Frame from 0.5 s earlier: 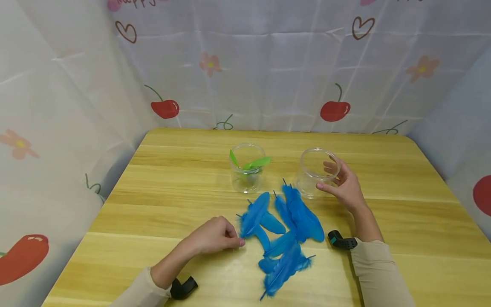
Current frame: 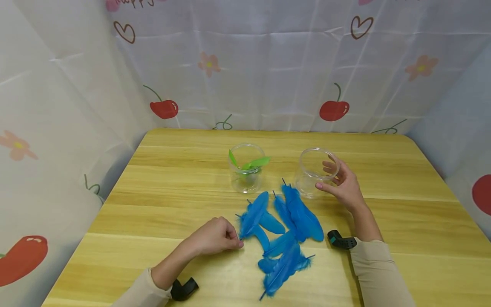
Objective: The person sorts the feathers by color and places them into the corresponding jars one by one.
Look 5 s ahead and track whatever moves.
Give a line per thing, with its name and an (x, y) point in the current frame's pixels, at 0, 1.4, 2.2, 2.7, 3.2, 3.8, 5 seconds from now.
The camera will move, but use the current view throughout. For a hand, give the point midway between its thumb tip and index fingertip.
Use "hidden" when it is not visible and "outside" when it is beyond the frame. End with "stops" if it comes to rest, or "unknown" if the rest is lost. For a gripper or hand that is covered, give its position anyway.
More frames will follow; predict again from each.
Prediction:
blue feather: (254, 215) (266, 212) (283, 194) (299, 182) (304, 173) (309, 169) (312, 177)
left hand: (240, 248) (251, 238) (265, 220) (280, 206) (288, 193) (298, 185) (308, 176)

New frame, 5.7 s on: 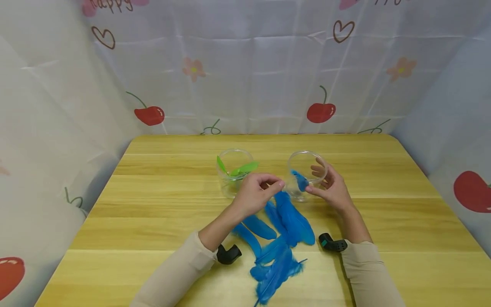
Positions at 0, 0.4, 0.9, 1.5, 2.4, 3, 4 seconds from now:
blue feather: (258, 226) (258, 226) (258, 226) (258, 226) (258, 226) (256, 224) (259, 212)
left hand: (286, 184) (279, 186) (268, 190) (253, 196) (248, 207) (247, 213) (244, 221)

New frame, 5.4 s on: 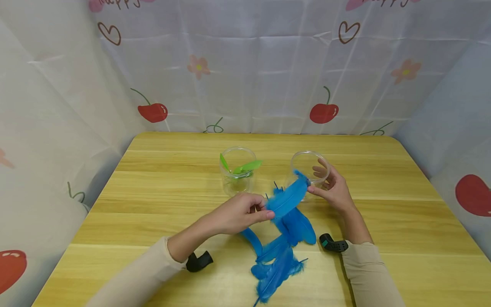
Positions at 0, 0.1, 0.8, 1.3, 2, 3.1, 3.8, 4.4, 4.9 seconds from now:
blue feather: (288, 198) (293, 195) (310, 174) (302, 162) (300, 174) stops
left hand: (270, 219) (275, 216) (296, 191) (295, 177) (300, 164) (295, 171) (276, 185) (259, 194) (249, 200)

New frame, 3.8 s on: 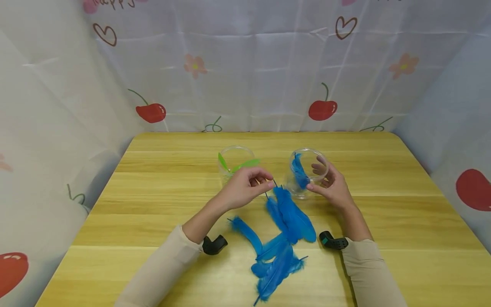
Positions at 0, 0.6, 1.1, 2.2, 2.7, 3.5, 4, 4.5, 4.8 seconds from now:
narrow curved blue feather: (249, 234) (249, 234) (249, 234) (249, 234) (249, 234) (250, 232) (251, 223) (265, 212) (275, 200)
left hand: (275, 183) (258, 192) (248, 198) (240, 212) (234, 217) (233, 222) (232, 218) (241, 211) (249, 203)

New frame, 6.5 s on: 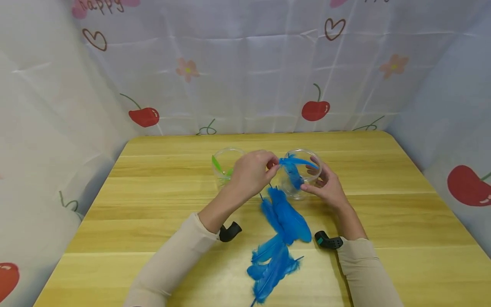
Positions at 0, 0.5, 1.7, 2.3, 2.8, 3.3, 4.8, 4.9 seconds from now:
narrow curved blue feather: (298, 161) (299, 162) (292, 170) hidden hidden hidden hidden hidden
left hand: (281, 167) (286, 167) (283, 177) (281, 184) (276, 190) (269, 196) (264, 200) (264, 200)

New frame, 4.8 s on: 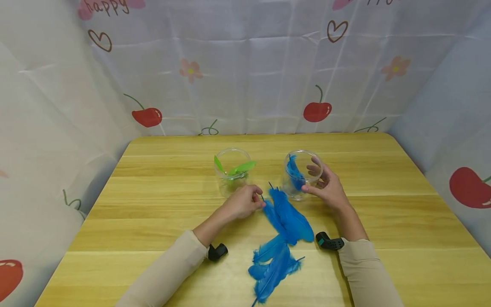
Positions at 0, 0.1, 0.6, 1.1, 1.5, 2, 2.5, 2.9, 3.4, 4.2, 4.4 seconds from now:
blue feather with dark quill: (272, 217) (272, 217) (272, 220) (271, 222) (265, 221) (255, 219) (256, 228) (263, 221) (291, 180) (298, 164) (296, 168)
left hand: (266, 200) (265, 201) (260, 206) (253, 212) (244, 213) (232, 211) (230, 219) (233, 214) (259, 186) (281, 164) (286, 162)

